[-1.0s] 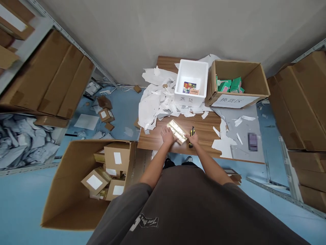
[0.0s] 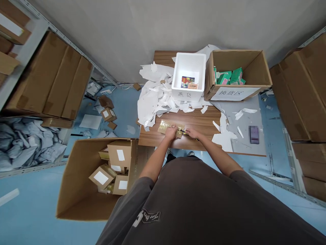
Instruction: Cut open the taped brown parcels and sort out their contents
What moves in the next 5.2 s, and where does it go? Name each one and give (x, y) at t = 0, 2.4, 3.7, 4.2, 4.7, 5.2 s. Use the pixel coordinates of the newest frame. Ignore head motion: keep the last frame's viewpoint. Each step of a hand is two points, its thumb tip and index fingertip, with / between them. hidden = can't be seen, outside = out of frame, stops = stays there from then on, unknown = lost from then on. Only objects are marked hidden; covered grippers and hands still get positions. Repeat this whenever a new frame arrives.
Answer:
yellow and black utility knife: hidden (179, 121) (183, 132) (187, 139) (185, 137) (181, 136)
left hand: (176, 138)/(177, 130) (168, 137)/(164, 129) (171, 139)/(171, 132) (171, 138)/(170, 131) (171, 136)/(170, 123) (170, 131)/(170, 123)

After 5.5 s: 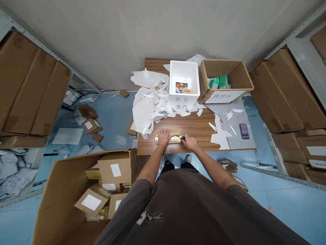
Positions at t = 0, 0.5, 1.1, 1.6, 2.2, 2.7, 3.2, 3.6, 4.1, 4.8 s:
small taped brown parcel: (169, 137) (170, 138) (168, 137) (167, 136) (165, 136) (167, 135) (161, 135) (163, 134) (165, 136) (159, 136)
yellow and black utility knife: (182, 138) (183, 140) (180, 133) (183, 142) (207, 139) stops
left hand: (172, 136)/(171, 129) (172, 137)/(170, 130) (167, 143)/(163, 136) (168, 142)/(163, 135) (168, 142)/(161, 135) (167, 140)/(163, 136) (154, 141)/(152, 135) (160, 142)/(161, 141) (165, 150)/(162, 148) (160, 149)/(161, 150)
right hand: (183, 140)/(186, 138) (178, 140)/(183, 139) (174, 130)/(180, 129) (178, 139)/(183, 139) (207, 137)/(208, 138) (179, 140)/(180, 137) (166, 137)/(169, 134) (170, 135)/(173, 135) (174, 137)/(175, 136) (161, 131)/(158, 127)

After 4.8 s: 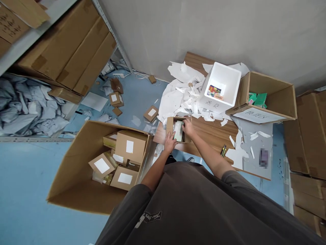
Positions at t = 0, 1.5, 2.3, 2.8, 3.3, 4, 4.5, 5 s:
green and pink product box: (179, 131) (208, 135) (207, 141) (209, 141) (214, 145) (207, 136) stops
left hand: (176, 143)/(177, 144) (177, 142)/(180, 134) (207, 146)/(206, 135) (211, 143)/(208, 138) (206, 143)/(213, 137) unknown
right hand: (182, 126)/(181, 122) (206, 139)/(211, 130) (205, 144)/(207, 137) (209, 145)/(207, 138) (214, 134)/(212, 135) (204, 139)/(208, 133) (205, 142)/(207, 133) (206, 143)/(206, 132)

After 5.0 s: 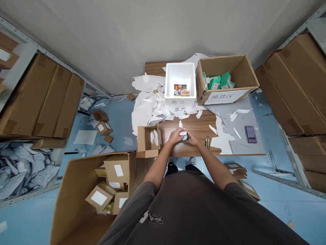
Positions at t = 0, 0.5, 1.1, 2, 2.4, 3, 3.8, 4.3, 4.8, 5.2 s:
green and pink product box: (183, 137) (185, 142) (183, 139) (183, 139) (184, 144) (185, 156) stops
pale bottle with light blue cap: (184, 140) (184, 142) (184, 137) (183, 138) (186, 128) (187, 120) (193, 119) (191, 118) (190, 121) (188, 121)
left hand: (184, 136)/(185, 130) (180, 135)/(185, 133) (182, 144)/(183, 131) (185, 145)/(184, 133) unknown
right hand: (184, 143)/(182, 132) (192, 138)/(189, 134) (184, 141)/(181, 133) (185, 144)/(181, 135) (192, 128)/(188, 120) (193, 129)/(188, 103) (190, 134)/(201, 99) (189, 132)/(202, 100) (187, 136)/(197, 104) (186, 137)/(197, 104)

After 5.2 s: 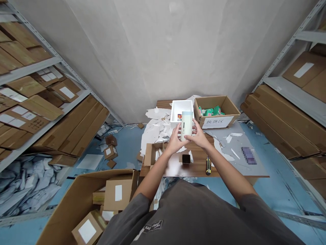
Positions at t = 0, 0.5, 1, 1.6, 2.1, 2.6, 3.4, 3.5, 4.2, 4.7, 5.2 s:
pale bottle with light blue cap: (186, 127) (186, 130) (186, 133) (188, 136) (184, 146) (186, 149) (188, 155) stops
left hand: (191, 141)/(181, 122) (193, 145)/(181, 124) (190, 147)/(180, 126) (187, 144)/(181, 129) (186, 144)/(185, 134) (188, 150)/(187, 142) (190, 158)/(190, 150) (187, 156)/(187, 149) (186, 155)/(184, 151) (186, 155)/(184, 151) (187, 161)/(184, 152)
right hand: (185, 137)/(192, 118) (184, 139)/(190, 121) (184, 141)/(191, 122) (187, 146)/(191, 128) (191, 161)/(193, 145) (186, 162)/(188, 152) (188, 162)/(188, 153) (188, 162)/(188, 153) (186, 161)/(188, 152) (188, 155)/(190, 152) (187, 160)/(190, 153)

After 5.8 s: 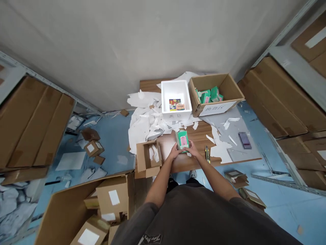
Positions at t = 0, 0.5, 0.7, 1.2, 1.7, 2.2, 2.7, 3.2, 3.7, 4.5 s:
small taped brown parcel: (150, 157) (150, 157) (150, 157) (150, 157) (150, 157) (155, 156) (162, 148) (227, 143) (323, 207) hidden
green and pink product box: (182, 140) (198, 108) (214, 96) (213, 85) hidden hidden hidden hidden hidden hidden
left hand: (186, 150)/(182, 140) (197, 120)/(190, 111) (213, 107)/(204, 99) (207, 90)/(201, 84) (179, 120)/(175, 112) (155, 175)/(153, 169) (159, 165)/(160, 165) (218, 160)/(220, 160) (304, 206)/(309, 208) (236, 171)/(235, 158)
right hand: (182, 146)/(184, 138) (197, 119)/(200, 112) (212, 107)/(214, 101) (218, 90)/(221, 85) (191, 113)/(193, 104) (157, 169)/(157, 161) (171, 162)/(170, 162) (231, 165)/(229, 163) (312, 225)/(314, 219) (257, 172)/(262, 159)

